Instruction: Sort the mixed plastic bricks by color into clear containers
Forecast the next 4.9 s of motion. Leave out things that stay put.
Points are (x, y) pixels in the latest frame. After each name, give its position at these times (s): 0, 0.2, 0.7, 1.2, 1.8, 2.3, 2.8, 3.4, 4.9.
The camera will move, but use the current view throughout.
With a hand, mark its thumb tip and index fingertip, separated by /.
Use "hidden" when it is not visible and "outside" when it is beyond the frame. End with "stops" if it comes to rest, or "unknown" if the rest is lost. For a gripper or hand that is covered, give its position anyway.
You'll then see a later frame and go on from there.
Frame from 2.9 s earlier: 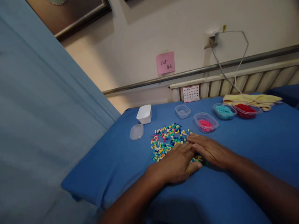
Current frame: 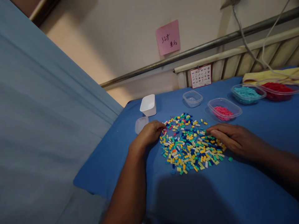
left hand: (162, 129)/(167, 129) (162, 130)/(167, 130) (166, 130)/(169, 131) (162, 132)/(164, 133) (190, 115)/(193, 114) (193, 104)/(197, 102) (165, 132)/(168, 132) (167, 132)/(169, 134) (184, 121)/(185, 120)
right hand: (211, 135)/(206, 137) (212, 135)/(206, 137) (212, 135)/(206, 136) (212, 133)/(206, 134) (205, 134)/(202, 133) (210, 130)/(206, 133) (210, 130)/(206, 133) (210, 130)/(205, 133) (208, 127)/(208, 133)

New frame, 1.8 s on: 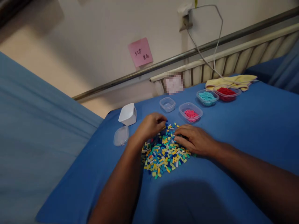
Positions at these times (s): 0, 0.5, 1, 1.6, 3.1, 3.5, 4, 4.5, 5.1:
left hand: (163, 124)/(167, 122) (165, 113)/(169, 111) (145, 143)/(148, 141) (146, 142)/(148, 143) (158, 130)/(160, 129) (180, 108)/(182, 107) (149, 137)/(153, 137) (150, 140)/(154, 138) (145, 131)/(148, 131)
right hand: (175, 140)/(174, 139) (178, 136)/(177, 139) (179, 135)/(178, 139) (179, 136)/(178, 138) (178, 133)/(179, 138) (179, 133)/(179, 137) (179, 133)/(179, 139) stops

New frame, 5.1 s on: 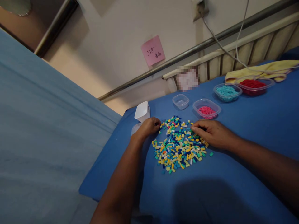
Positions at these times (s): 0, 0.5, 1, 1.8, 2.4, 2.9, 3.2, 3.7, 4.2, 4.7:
left hand: (158, 126)/(161, 126) (160, 127)/(162, 127) (158, 128)/(159, 127) (172, 117)/(172, 117) (171, 122)/(174, 121) (173, 122)/(173, 122) (166, 127)/(165, 127) (166, 127)/(163, 126) (162, 130)/(161, 127) (168, 126)/(167, 127)
right hand: (193, 128)/(194, 135) (193, 129)/(194, 135) (193, 129)/(194, 135) (192, 128)/(193, 133) (193, 127)/(194, 133) (193, 127)/(195, 134) (193, 128)/(195, 134) (193, 128)/(195, 135) (194, 130)/(195, 135) (181, 134)/(181, 130)

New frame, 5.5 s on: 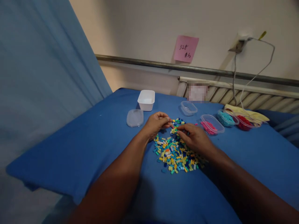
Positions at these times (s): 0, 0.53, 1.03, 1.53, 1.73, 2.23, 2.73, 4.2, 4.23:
left hand: (170, 118)/(167, 118) (169, 118)/(169, 115) (168, 116)/(168, 114) (171, 116)/(171, 121) (175, 121)/(175, 120) (181, 129)/(183, 126) (166, 118)/(165, 122) (173, 118)/(176, 125) (174, 119)/(175, 126)
right hand: (177, 131)/(175, 130) (171, 126)/(174, 127) (174, 123)/(172, 121) unknown

